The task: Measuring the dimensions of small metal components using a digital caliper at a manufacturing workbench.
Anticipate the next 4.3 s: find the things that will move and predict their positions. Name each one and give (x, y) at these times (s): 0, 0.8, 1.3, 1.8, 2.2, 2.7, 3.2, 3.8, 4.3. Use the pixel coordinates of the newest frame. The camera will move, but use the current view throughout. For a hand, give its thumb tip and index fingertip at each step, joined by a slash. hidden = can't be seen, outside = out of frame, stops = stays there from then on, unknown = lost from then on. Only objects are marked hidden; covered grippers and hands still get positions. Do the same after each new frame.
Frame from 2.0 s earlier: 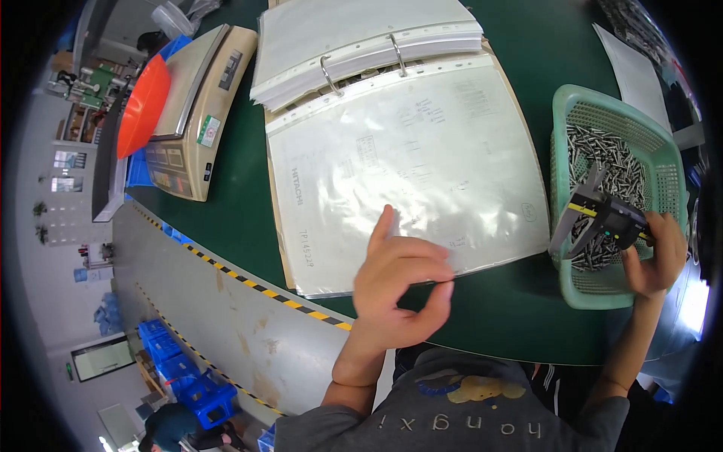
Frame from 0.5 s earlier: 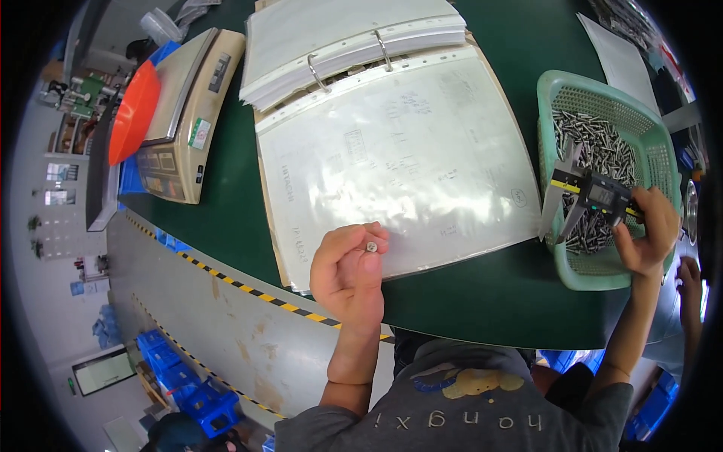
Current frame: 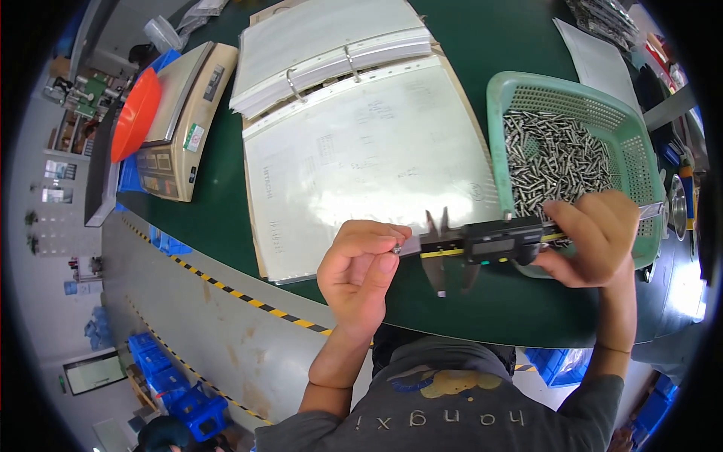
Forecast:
digital caliper: (511, 240) (518, 258) (518, 261) (512, 265) (509, 260) (536, 230) (522, 225) (520, 244) (520, 250)
small metal pin: (398, 247) (421, 257) (422, 256) (424, 255) (425, 255) (397, 236) (397, 236) (419, 236) (424, 248)
left hand: (387, 256)/(384, 243) (413, 266)/(406, 255) (423, 265)/(420, 264) (436, 271)/(434, 271) (420, 263)/(420, 256) (389, 251)/(389, 234) (386, 252)/(385, 227) (420, 249)/(418, 225) (435, 261)/(434, 242)
right hand: (533, 254)/(560, 208) (539, 265)/(563, 222) (539, 266)/(564, 227) (535, 267)/(577, 243) (535, 265)/(575, 242) (546, 252)/(575, 210) (534, 250)/(576, 223) (542, 254)/(555, 210) (539, 261)/(554, 215)

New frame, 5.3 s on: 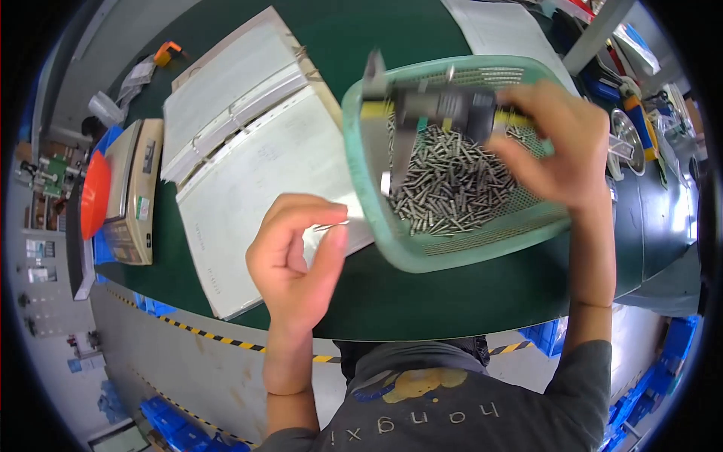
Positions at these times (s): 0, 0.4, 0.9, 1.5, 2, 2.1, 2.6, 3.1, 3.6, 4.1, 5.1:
digital caliper: (463, 111) (498, 78) (495, 88) (497, 132) (497, 135) (499, 133) (502, 136) (504, 140) (494, 143) (526, 70) (511, 77)
small metal pin: hidden hidden hidden (404, 87) (398, 85) (399, 84) (402, 91) (408, 96) (400, 101) (405, 151) hidden
left hand: (340, 236)/(335, 220) (433, 186)/(433, 181) (415, 134)/(413, 128) (378, 77)/(390, 81) (390, 91)/(395, 76) (391, 91)/(395, 72) (403, 102)/(397, 81) (414, 108)/(405, 87) (406, 114)/(396, 92) (402, 154)/(407, 141) (439, 107)/(438, 102)
right hand: (482, 155)/(505, 118) (513, 116)/(533, 93) (511, 125)/(530, 102) (511, 155)/(524, 114) (513, 155)/(527, 114) (513, 156)/(528, 114) (513, 157)/(528, 113) (513, 159)/(531, 121) (509, 164)/(536, 135) (527, 110)/(555, 94) (521, 113)/(548, 98)

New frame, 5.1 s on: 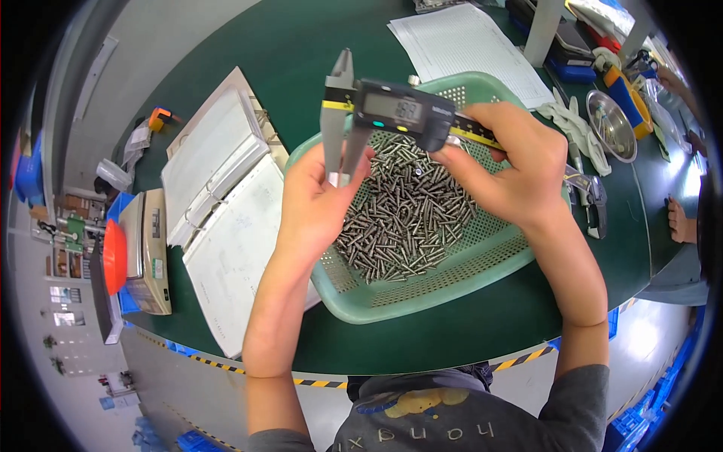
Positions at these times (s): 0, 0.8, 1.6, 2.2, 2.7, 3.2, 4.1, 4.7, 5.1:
digital caliper: (420, 115) (421, 173) (422, 180) (418, 184) (414, 148) (394, 135) (410, 157) (414, 184) (412, 181)
small metal pin: hidden (317, 159) (311, 176) (313, 180) (303, 174) hidden hidden hidden hidden
left hand: (363, 163)/(365, 156) (302, 161)/(311, 151) (319, 184)/(317, 166) (325, 189)/(320, 169) (321, 181)/(314, 171) (393, 195)/(399, 182) (305, 161)/(318, 155) (289, 170)/(307, 157) (297, 171)/(310, 158)
right hand: (439, 151)/(469, 123) (449, 188)/(450, 152) (444, 195)/(448, 155) (443, 197)/(454, 160) (438, 173)/(443, 127) (426, 168)/(439, 125) (428, 186)/(455, 155) (447, 198)/(430, 154) (446, 196)/(426, 150)

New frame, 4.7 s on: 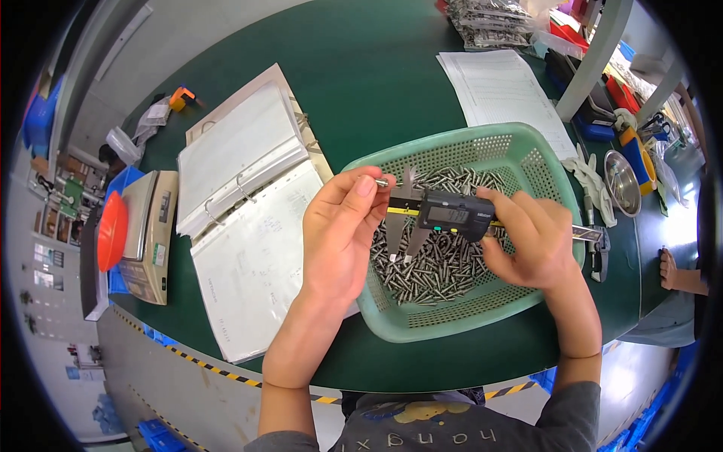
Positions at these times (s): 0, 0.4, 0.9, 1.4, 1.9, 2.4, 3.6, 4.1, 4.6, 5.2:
digital caliper: (467, 215) (465, 212) (463, 214) (462, 217) (487, 167) (478, 174) (463, 212) (467, 211) (468, 219) (456, 213)
small metal pin: hidden hidden hidden hidden hidden hidden (383, 185) (385, 186) (381, 195) (366, 191)
left hand: (361, 181)/(378, 172) (369, 184)/(380, 173) (377, 194)/(385, 180) (380, 196)/(388, 182) (368, 228)/(369, 217) (431, 193)/(433, 185) (360, 180)/(368, 168) (367, 187)/(369, 172) (382, 207)/(372, 190) (368, 199)/(361, 182)
right hand: (491, 231)/(489, 191) (490, 230)/(486, 187) (486, 234)/(487, 191) (481, 236)/(490, 198) (494, 198)/(516, 164) (495, 200)/(520, 172) (489, 229)/(488, 190) (490, 229)/(491, 189) (486, 237)/(491, 194) (480, 232)/(487, 194)

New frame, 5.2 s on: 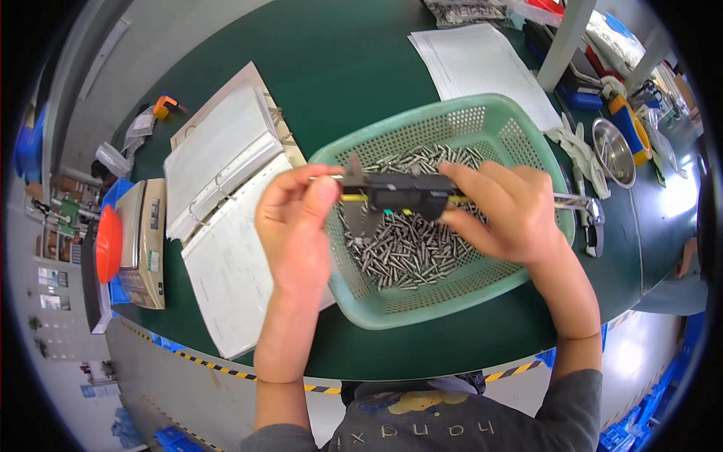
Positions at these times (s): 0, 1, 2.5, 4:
digital caliper: (425, 193) (441, 142) (437, 200) (470, 146)
left hand: (328, 187)/(320, 170) (353, 151)/(359, 145) (334, 195)/(323, 183) (314, 325)/(306, 325)
right hand: (455, 211)/(456, 170) (460, 173)/(478, 137) (459, 218)/(459, 172) (495, 166)/(489, 135)

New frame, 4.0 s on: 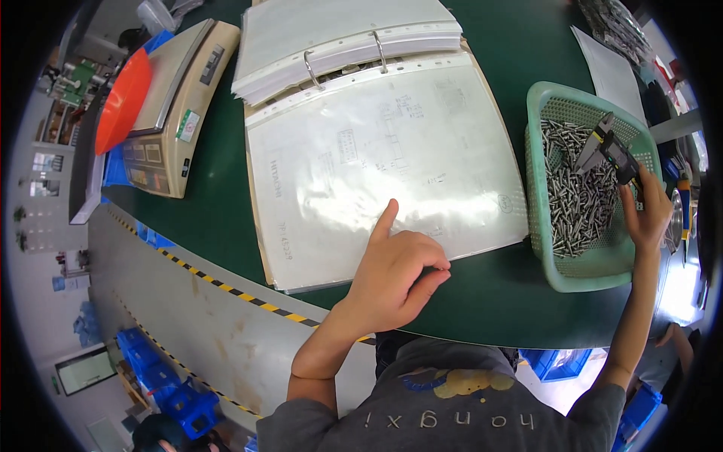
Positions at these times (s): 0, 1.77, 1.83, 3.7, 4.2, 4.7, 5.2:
digital caliper: (617, 155) (616, 159) (616, 159) hidden (633, 152) (637, 151) (634, 161)
small metal pin: hidden hidden hidden hidden (581, 138) (592, 150) (592, 163)
right hand: (626, 182)/(637, 158) (626, 183)/(636, 161) (626, 183)/(636, 162) (639, 163)/(646, 138) (634, 182)/(651, 171) (636, 180)/(651, 162) (635, 187)/(653, 180)

